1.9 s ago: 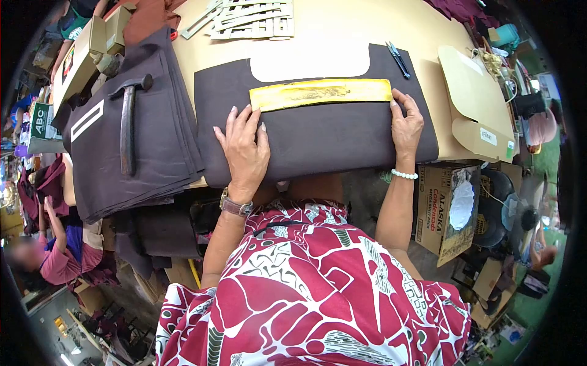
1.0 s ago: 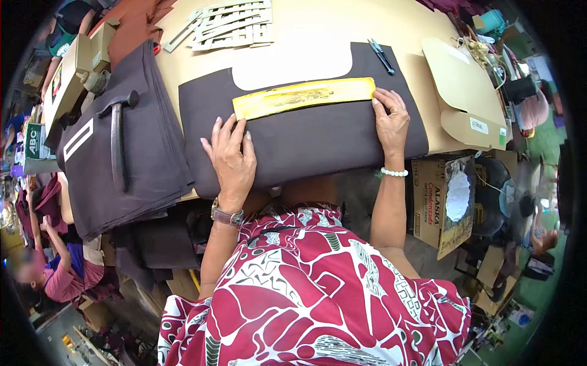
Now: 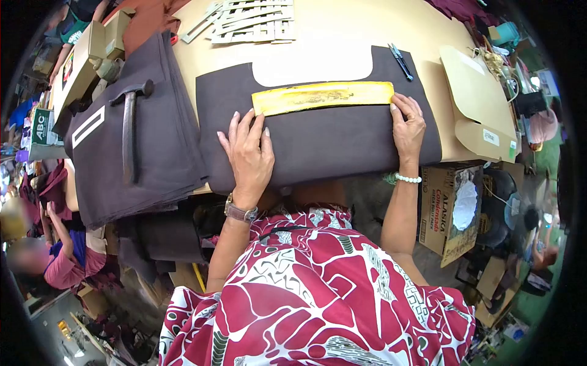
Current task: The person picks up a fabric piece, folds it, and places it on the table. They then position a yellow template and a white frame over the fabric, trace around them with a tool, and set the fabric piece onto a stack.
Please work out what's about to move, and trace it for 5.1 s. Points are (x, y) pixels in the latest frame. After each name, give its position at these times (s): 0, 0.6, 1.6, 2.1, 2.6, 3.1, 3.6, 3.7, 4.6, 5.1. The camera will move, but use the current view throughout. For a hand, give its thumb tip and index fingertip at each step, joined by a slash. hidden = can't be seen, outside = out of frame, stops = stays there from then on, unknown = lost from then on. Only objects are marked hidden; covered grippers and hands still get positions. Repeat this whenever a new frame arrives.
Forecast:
white rectangular frame: hidden hidden outside (337, 46) (333, 119) (329, 120) (333, 119) (333, 119) (336, 121) (332, 125)
left hand: (265, 133)/(261, 116) (272, 127)/(275, 105) (273, 125)/(272, 109) (273, 108)/(275, 110) (278, 114)/(274, 103) (286, 121)/(275, 104) (286, 122)/(276, 104) (286, 122)/(276, 104) (278, 143)/(298, 124) (273, 143)/(301, 128)
right hand: (394, 106)/(393, 98) (388, 89)/(391, 91) (288, 5)/(288, 6) (384, 50)/(388, 29) (374, 110)/(382, 96) (372, 112)/(380, 97) (378, 116)/(390, 102) (378, 117)/(391, 102) (312, 134)/(329, 107) (332, 136)/(338, 111)

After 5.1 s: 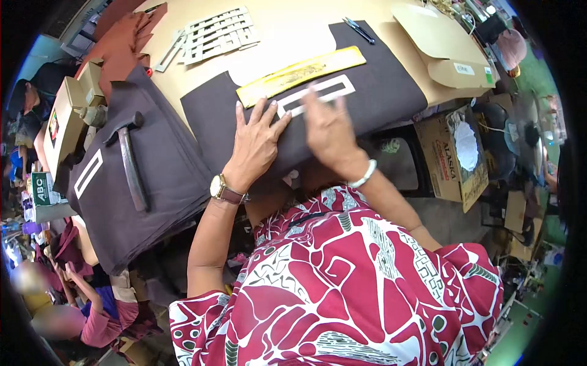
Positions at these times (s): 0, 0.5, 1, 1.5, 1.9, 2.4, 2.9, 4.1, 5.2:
yellow ruler template: (302, 73) (302, 73) (293, 66) (298, 10) (360, 4) (379, 34) stops
white rectangular frame: (314, 97) (312, 94) (312, 94) (312, 94) (312, 94) (312, 94) (312, 94) (138, 142) (101, 159)
dark fabric panel: (303, 124) (303, 124) (303, 124) (303, 124) (303, 124) (303, 124) (306, 123) (154, 184) (135, 178)
blue thread snips: (360, 31) (360, 31) (360, 31) (360, 31) (360, 31) (354, 27) (380, 29) stops
left hand: (267, 133)/(288, 112) (258, 150)/(266, 128) (250, 135)/(225, 119) (250, 135)/(225, 119) (249, 135)/(226, 119) (232, 134)/(205, 121) (224, 134)/(206, 126) (56, 231)/(33, 226) (89, 165)/(78, 172)
right hand: (318, 110)/(315, 86) (369, 76)/(374, 57) (298, 72)/(285, 45) (300, 0)/outside outside (356, 30)/(357, 23) (380, 33)/(386, 29) (264, 46)/(261, 42) (141, 89)/(157, 73)

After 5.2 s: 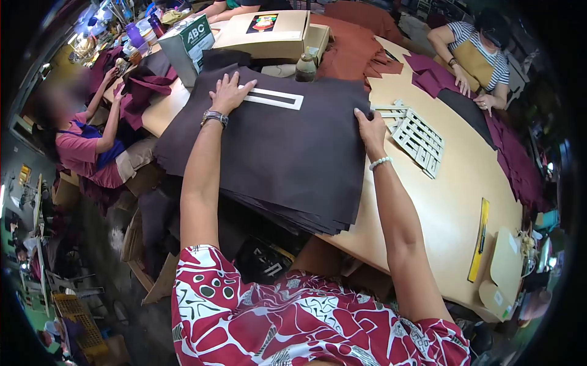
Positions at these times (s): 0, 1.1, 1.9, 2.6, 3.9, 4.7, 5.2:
dark fabric panel: (271, 142) (262, 141) (260, 150) (270, 147) (268, 161) stops
claw hammer: hidden hidden hidden hidden (418, 102) (325, 143) (327, 149)
left hand: (255, 86)/(236, 74) (270, 96)/(250, 78) (238, 67)/(217, 61) (288, 101)/(277, 85) (302, 111)/(286, 87) (290, 100)/(287, 81) (204, 222)/(193, 218)
right hand: (354, 110)/(367, 113) (360, 109)/(370, 92) (357, 116)/(359, 101) (350, 121)/(347, 117) (415, 103)/(418, 90) (340, 129)/(338, 112) (363, 239)/(366, 220)

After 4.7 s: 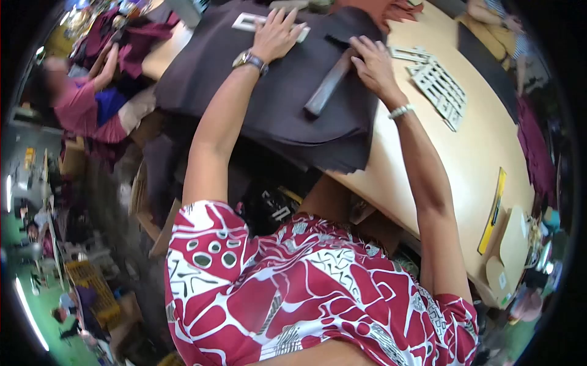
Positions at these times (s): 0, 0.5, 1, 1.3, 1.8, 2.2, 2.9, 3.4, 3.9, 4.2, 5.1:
dark fabric panel: hidden (209, 173) (209, 173) (208, 174) (207, 175) (351, 177) (482, 95) (489, 161) (467, 187) (453, 175) (448, 175)
left hand: (298, 29)/(294, 11) (207, 162)/(195, 158) (255, 186)/(240, 170) (244, 187)/(243, 180) (221, 159)/(220, 155) (407, 104)/(406, 97) (479, 20)/(476, 12) (424, 143)/(434, 140) (448, 151)/(438, 145) (420, 132)/(422, 109) (413, 147)/(419, 132)
right hand: (354, 60)/(352, 42) (375, 181)/(380, 159) (402, 179)/(406, 166) (402, 178)/(406, 165) (393, 172)/(397, 157) (410, 118)/(412, 79) (548, 124)/(549, 117) (486, 232)/(489, 219) (476, 183)/(489, 165) (450, 175)/(464, 165) (470, 155)/(479, 153)

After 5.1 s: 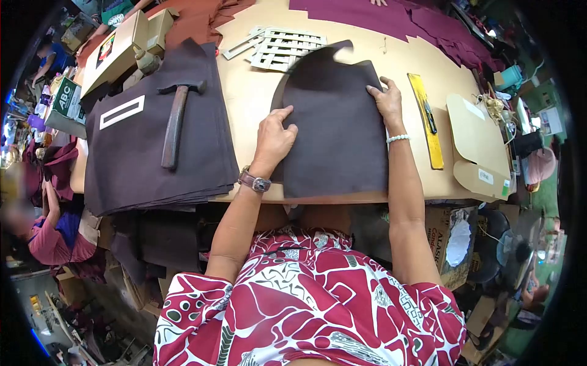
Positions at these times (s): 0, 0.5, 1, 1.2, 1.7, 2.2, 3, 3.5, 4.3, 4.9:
blue thread snips: (430, 117) (430, 117) (430, 117) (430, 117) (430, 117) (430, 117) (430, 117) (430, 117) (430, 117) (433, 105)
dark fabric panel: (332, 128) (321, 117) (323, 123) (322, 124) (322, 125) (322, 125) (322, 112) (307, 135) (317, 141) (318, 145)
left hand: (289, 125)/(289, 107) (281, 111)/(279, 93) (286, 116)/(286, 98) (287, 117)/(287, 98) (285, 121)/(284, 103) (288, 120)/(286, 101) (379, 156)/(371, 121) (362, 189)/(359, 155) (360, 98)/(356, 83) (365, 94)/(361, 88)
right hand: (367, 86)/(378, 78) (361, 81)/(379, 73) (360, 91)/(382, 76) (360, 90)/(382, 75) (359, 91)/(381, 76) (358, 92)/(382, 76) (361, 93)/(383, 73) (372, 153)/(370, 130) (386, 94)/(400, 78) (433, 104)/(434, 105)

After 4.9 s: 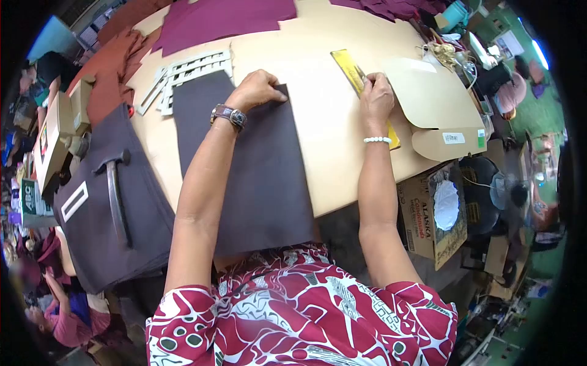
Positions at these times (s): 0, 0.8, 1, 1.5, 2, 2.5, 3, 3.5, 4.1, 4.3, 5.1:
blue thread snips: (365, 81) (302, 109) (302, 109) (301, 110) (370, 92) (370, 103) (370, 103) (370, 103) (370, 103) (370, 103) (370, 94)
dark fabric panel: (252, 169) (255, 178) (255, 178) (255, 179) (248, 176) (241, 193) (231, 197) (255, 175) (280, 173) (280, 165) (272, 167)
left hand: (283, 99)/(278, 93) (286, 108)/(290, 110) (287, 108)/(290, 111) (287, 109)/(290, 112) (242, 101)/(223, 83) (199, 174)/(190, 168) (205, 184)/(176, 162) (185, 213)/(167, 191) (278, 204)/(257, 171) (282, 215)/(262, 181) unknown
right hand: (365, 79)/(367, 80) (303, 109)/(302, 97) (302, 109)/(302, 96) (302, 111)/(303, 95) (359, 86)/(373, 80) (238, 163)/(238, 143) (211, 161)/(212, 162) (346, 143)/(351, 114) (316, 187)/(331, 155) (350, 181)/(365, 163) (370, 97)/(377, 95)

